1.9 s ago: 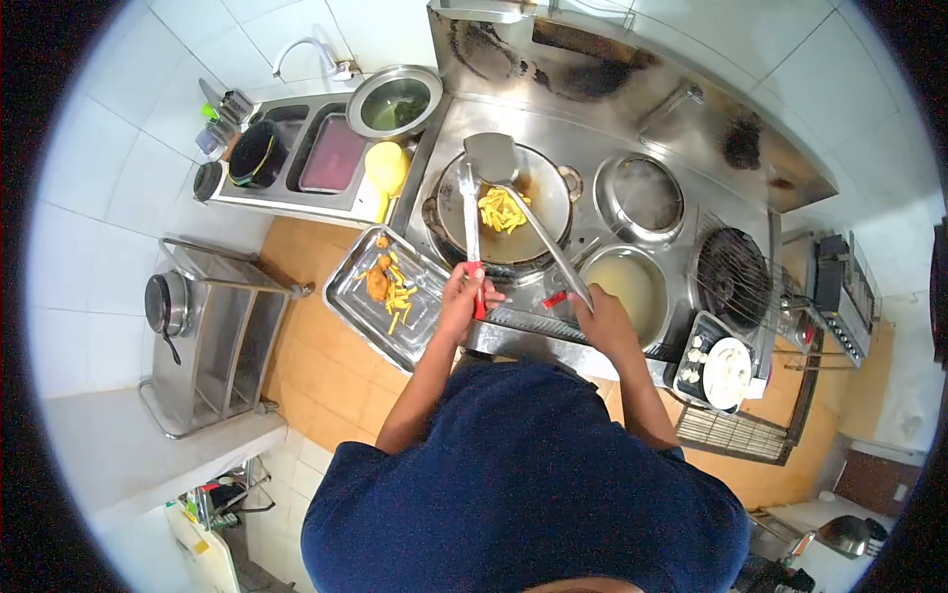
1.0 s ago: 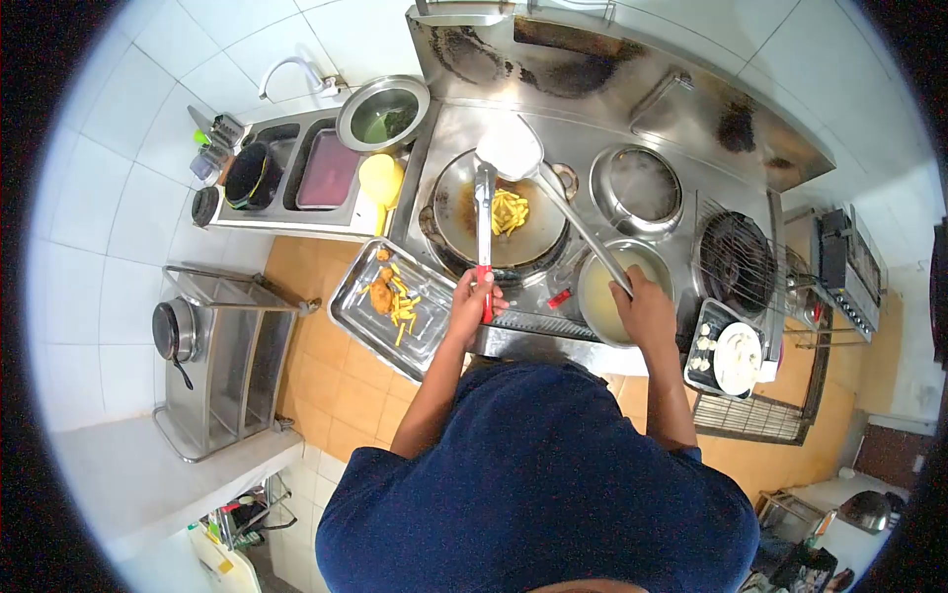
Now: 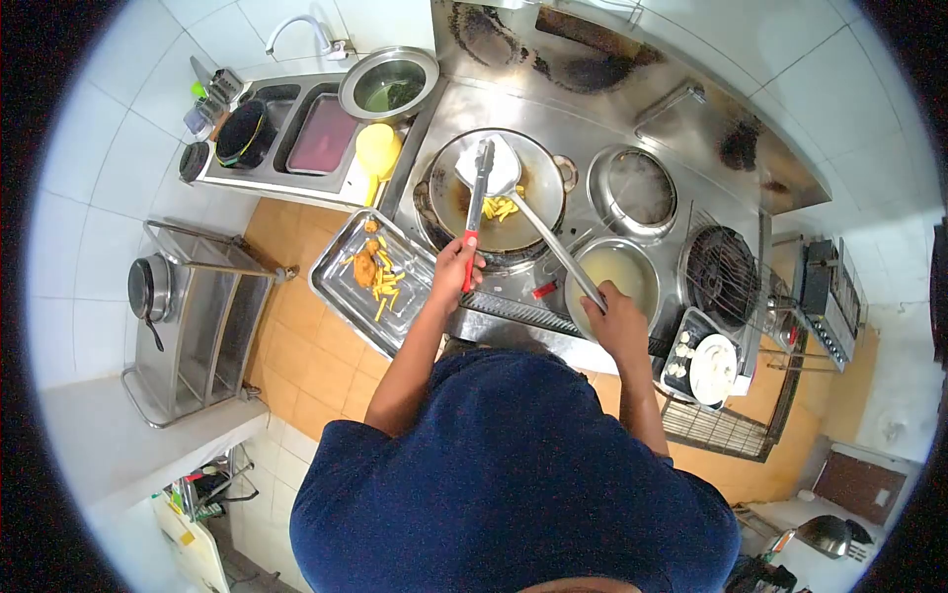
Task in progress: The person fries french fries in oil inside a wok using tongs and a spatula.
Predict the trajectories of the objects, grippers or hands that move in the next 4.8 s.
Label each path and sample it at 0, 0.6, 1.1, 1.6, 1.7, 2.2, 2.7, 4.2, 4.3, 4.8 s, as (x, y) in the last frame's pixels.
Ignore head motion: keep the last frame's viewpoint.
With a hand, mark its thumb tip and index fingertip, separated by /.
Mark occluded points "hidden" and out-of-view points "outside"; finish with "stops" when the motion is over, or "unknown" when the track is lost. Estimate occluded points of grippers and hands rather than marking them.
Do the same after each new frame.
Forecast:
metal tongs with red handles: (476, 212) (472, 217) (458, 229) (470, 224) (469, 226) (471, 223) (466, 221) (475, 224) (474, 225) (457, 213)
long metal spatula: (545, 234) (576, 231) (587, 226) (558, 247) (567, 241) (573, 240) (583, 233) (565, 245) (566, 242) (588, 233)
left hand: (472, 238)/(479, 246) (472, 249)/(470, 258) (460, 263)/(450, 261) (467, 258)/(457, 254) (465, 258)/(455, 254) (470, 250)/(465, 252) (465, 254)/(458, 255) (474, 255)/(464, 258) (473, 255)/(463, 258) (456, 242)/(445, 245)
right hand: (586, 299)/(601, 300) (601, 287)/(612, 285) (606, 280)/(611, 256) (596, 301)/(595, 274) (604, 300)/(602, 271) (595, 288)/(598, 265) (611, 284)/(612, 260) (591, 290)/(593, 269) (594, 290)/(595, 268) (614, 285)/(614, 263)

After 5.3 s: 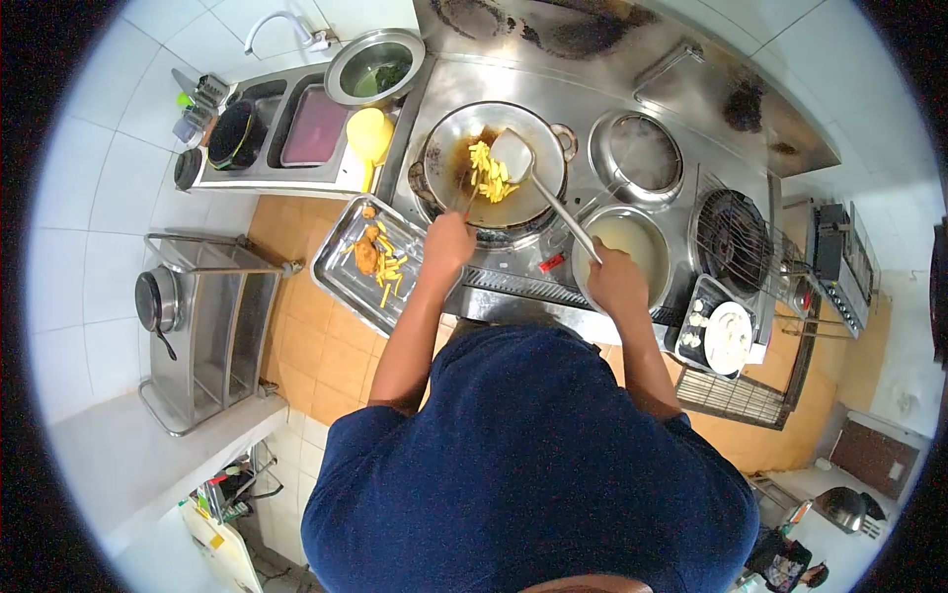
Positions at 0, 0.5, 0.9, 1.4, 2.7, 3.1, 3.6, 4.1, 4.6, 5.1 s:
metal tongs with red handles: (465, 196) (456, 203) (469, 204) (465, 200) (461, 183) (465, 185) (456, 201) (453, 168) (465, 185) (490, 203)
long metal spatula: (564, 215) (591, 199) (563, 221) (576, 213) (597, 209) (578, 210) (585, 213) (603, 204) (606, 208) (611, 199)
left hand: (467, 226)/(457, 230) (457, 231)/(446, 233) (470, 234)/(459, 237) (464, 231)/(454, 236) (461, 212)/(452, 214) (467, 214)/(456, 218) (459, 226)/(449, 232) (452, 192)/(447, 195) (467, 213)/(455, 209) (486, 230)/(472, 225)
right hand: (598, 265)/(596, 240) (616, 250)/(617, 228) (596, 267)/(594, 244) (607, 261)/(607, 238) (626, 260)/(626, 237) (608, 251)/(607, 230) (618, 255)/(616, 233) (635, 259)/(635, 234) (637, 263)/(637, 238) (635, 251)/(636, 227)

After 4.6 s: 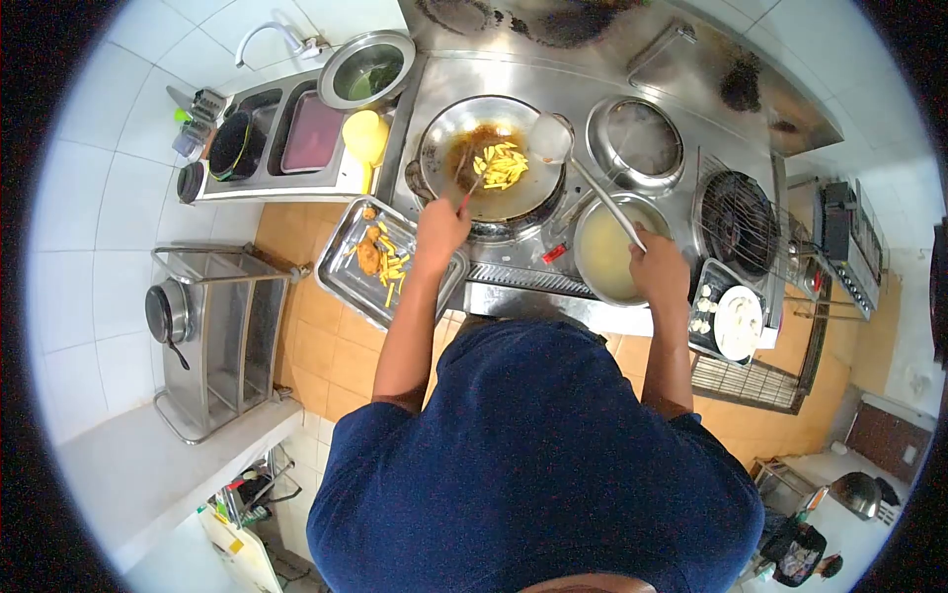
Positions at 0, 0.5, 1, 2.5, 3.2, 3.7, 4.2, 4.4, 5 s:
metal tongs with red handles: (461, 181) (486, 197) (491, 207) (479, 191) (488, 203) (486, 196) (458, 195) (457, 206) (460, 205)
long metal spatula: (603, 196) (607, 186) (614, 192) (614, 192) (612, 190) (614, 192) (604, 190) (596, 179) (579, 167)
left hand: (464, 209)/(452, 205) (484, 224)/(470, 220) (495, 225)/(479, 225) (484, 216)/(475, 226) (490, 223)/(474, 223) (486, 224)/(475, 221) (461, 223)/(448, 221) (459, 233)/(442, 224) (455, 242)/(439, 222)
right hand: (637, 250)/(636, 224) (634, 237)/(635, 213) (639, 245)/(641, 220) (641, 245)/(642, 220) (639, 241)/(640, 217) (640, 243)/(642, 219) (629, 240)/(630, 217) (624, 230)/(625, 206) (623, 213)/(629, 204)

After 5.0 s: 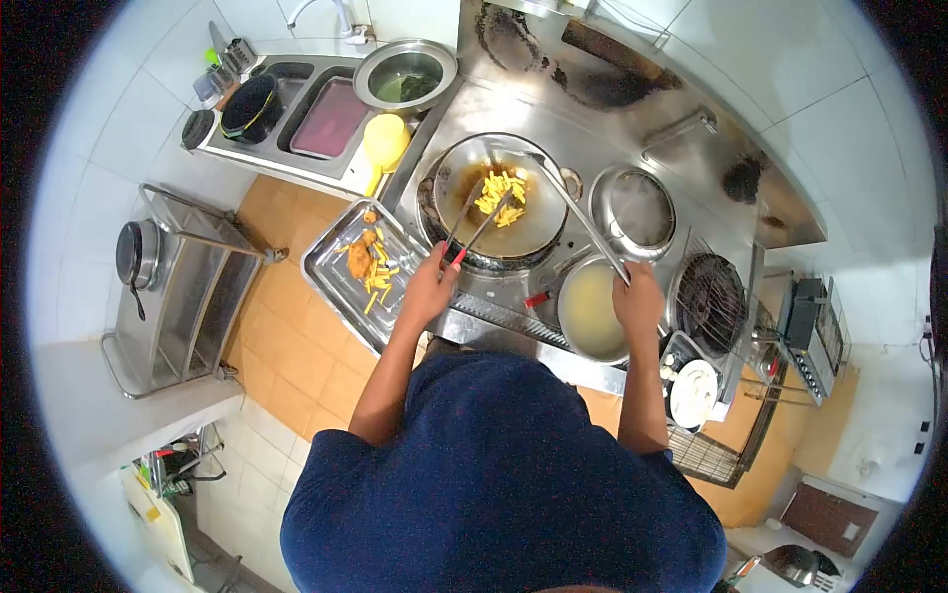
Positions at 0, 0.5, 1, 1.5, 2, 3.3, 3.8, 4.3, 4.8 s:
metal tongs with red handles: (468, 233) (467, 229) (481, 230) (475, 228) (471, 221) (491, 231) (488, 232) (482, 218) (479, 215)
long metal spatula: (588, 225) (553, 248) (559, 251) (559, 253) (572, 260) (573, 253) (577, 252) stops
left hand: (455, 267)/(443, 244) (454, 263)/(448, 243) (464, 264)/(457, 241) (461, 262)/(453, 242) (458, 259)/(447, 237) (483, 268)/(469, 238) (477, 260)/(460, 232) (460, 252)/(454, 223) (457, 248)/(452, 218)
right hand: (618, 276)/(625, 269) (564, 311)/(567, 320) (573, 312)/(578, 317) (574, 314)/(580, 319) (587, 322)/(593, 326) (586, 311)/(591, 317) (591, 314)/(596, 318) (607, 315)/(612, 316) (608, 313)/(615, 318)

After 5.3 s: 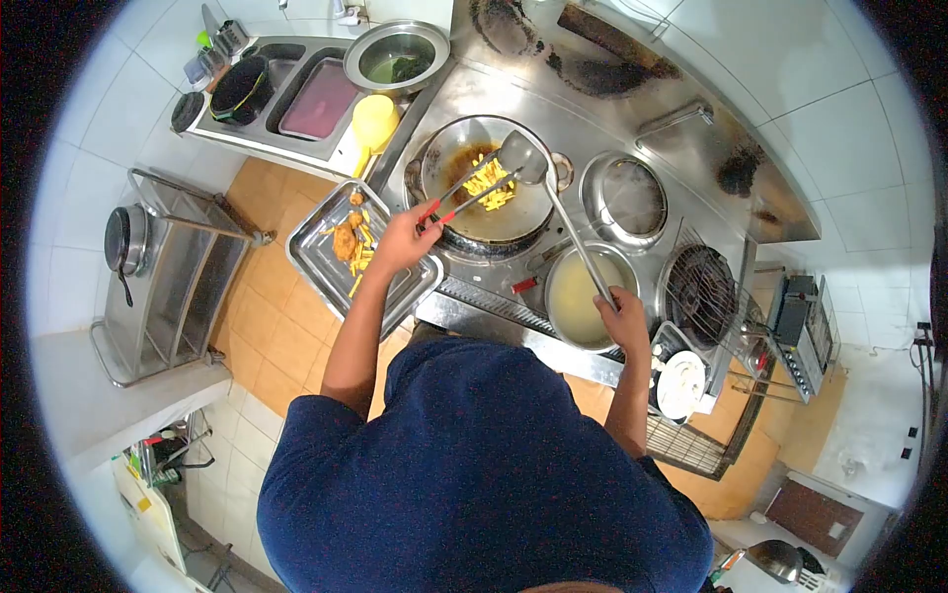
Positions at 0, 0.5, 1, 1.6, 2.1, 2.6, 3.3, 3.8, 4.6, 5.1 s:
metal tongs with red handles: (462, 191) (458, 191) (451, 199) (456, 204) (457, 207) (444, 210) (438, 212) (456, 214) (458, 210) (460, 206)
long metal spatula: (573, 234) (575, 236) (573, 238) (573, 239) (573, 237) (563, 239) (571, 238) (534, 249) (563, 240) (559, 242)
left hand: (438, 228)/(436, 201) (432, 226)/(433, 202) (428, 228)/(430, 209) (435, 238)/(427, 212) (447, 238)/(432, 226) (435, 233)/(442, 246) (432, 232)/(442, 250) (447, 226)/(453, 246) (443, 221)/(456, 240) (449, 219)/(461, 239)
right hand: (598, 299)/(605, 304) (599, 301)/(607, 304) (598, 302)/(605, 303) (595, 303)/(601, 306) (588, 296)/(597, 300) (571, 278)/(581, 286) (582, 289)/(591, 295) (544, 290)/(548, 305) (583, 296)/(592, 299) (583, 298)/(593, 301)

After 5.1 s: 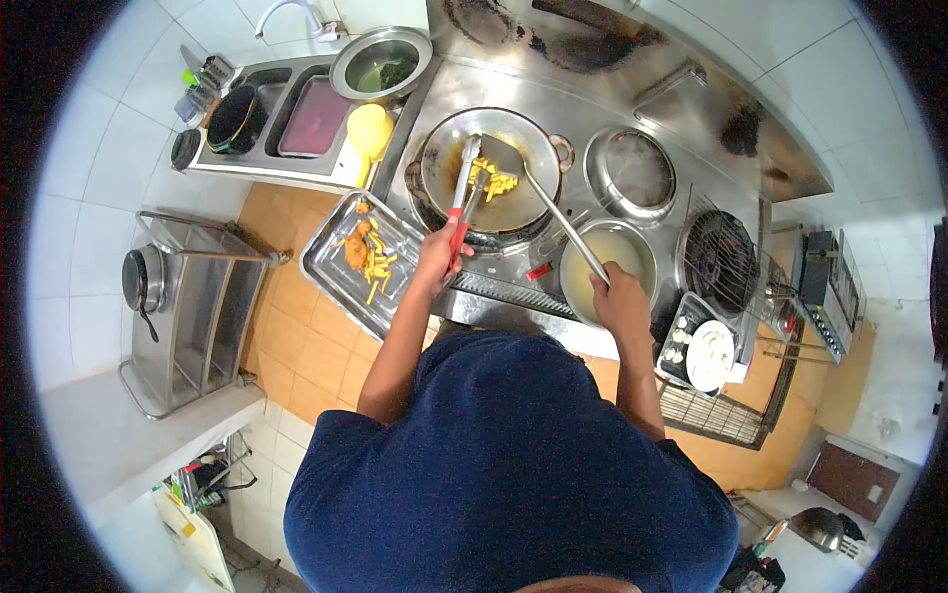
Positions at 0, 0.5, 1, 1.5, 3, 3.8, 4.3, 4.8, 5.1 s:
metal tongs with red handles: (462, 202) (464, 199) (464, 197) (467, 193) (469, 189) (459, 186) (460, 189) (447, 190) (452, 195)
long metal spatula: (564, 224) (569, 215) (561, 212) (555, 214) (560, 215) (555, 209) (560, 208) (562, 243) (551, 235)
left hand: (452, 216)/(468, 234) (450, 217)/(465, 235) (449, 217)/(465, 236) (454, 218)/(464, 235) (458, 219)/(464, 223) (449, 216)/(459, 224) (448, 216)/(459, 222) (437, 214)/(449, 230) (442, 218)/(460, 227)
right hand: (595, 278)/(606, 279) (602, 274)/(609, 275) (592, 272)/(596, 273) (586, 272)/(591, 272) (597, 274)/(603, 274) (591, 265)/(599, 268) (586, 268)/(594, 274) (565, 281)/(564, 286) (555, 282)/(569, 295)

